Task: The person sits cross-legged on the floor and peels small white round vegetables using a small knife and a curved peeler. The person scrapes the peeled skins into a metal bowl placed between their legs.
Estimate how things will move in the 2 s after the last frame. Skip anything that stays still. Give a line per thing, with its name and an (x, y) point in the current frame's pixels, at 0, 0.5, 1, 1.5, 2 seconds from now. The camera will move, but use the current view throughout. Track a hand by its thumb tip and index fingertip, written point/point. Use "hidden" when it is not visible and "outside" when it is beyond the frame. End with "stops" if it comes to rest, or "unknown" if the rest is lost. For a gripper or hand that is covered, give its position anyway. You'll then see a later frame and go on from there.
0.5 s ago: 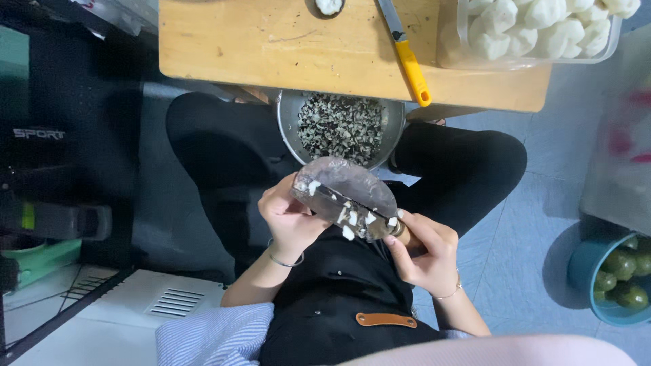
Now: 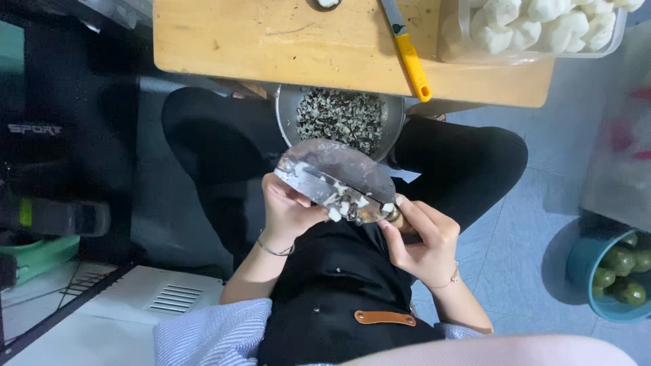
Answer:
curved metal peeler with wooden handle: (341, 184) (351, 166) (360, 162) (344, 176) (346, 193)
left hand: (333, 201)/(317, 198) (324, 192)/(314, 167) (331, 188)/(319, 161) (347, 193)/(336, 194) (323, 186)/(318, 202)
right hand: (385, 219)/(393, 201) (384, 208)/(383, 189) (395, 209)/(398, 193) (381, 214)/(383, 194) (383, 227)/(386, 206)

